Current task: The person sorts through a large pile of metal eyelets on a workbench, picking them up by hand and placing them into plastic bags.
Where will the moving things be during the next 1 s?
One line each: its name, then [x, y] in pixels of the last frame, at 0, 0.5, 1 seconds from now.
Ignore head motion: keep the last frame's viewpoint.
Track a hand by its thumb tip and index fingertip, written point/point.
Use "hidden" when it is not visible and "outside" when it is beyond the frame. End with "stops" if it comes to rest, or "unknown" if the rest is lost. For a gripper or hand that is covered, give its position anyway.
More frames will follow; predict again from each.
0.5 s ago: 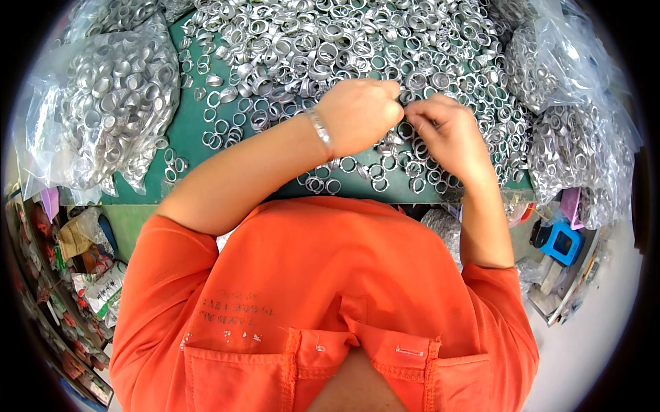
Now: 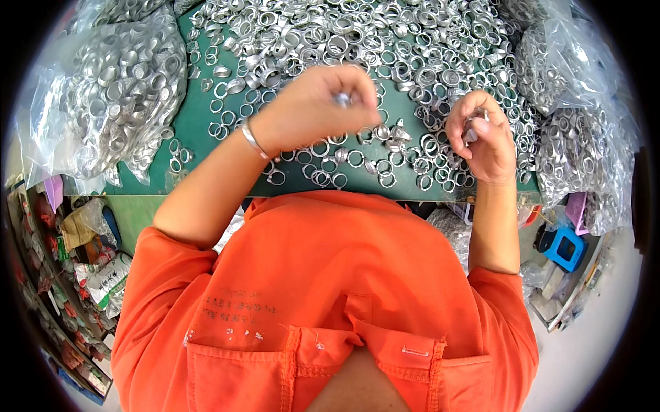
small bunch of metal eyelets: [473, 129] [394, 132] [395, 110]
left hand: [368, 120]/[361, 116] [327, 97]/[320, 107] [363, 88]/[359, 82]
right hand: [460, 124]/[463, 125] [393, 132]/[398, 127] [392, 107]/[395, 103]

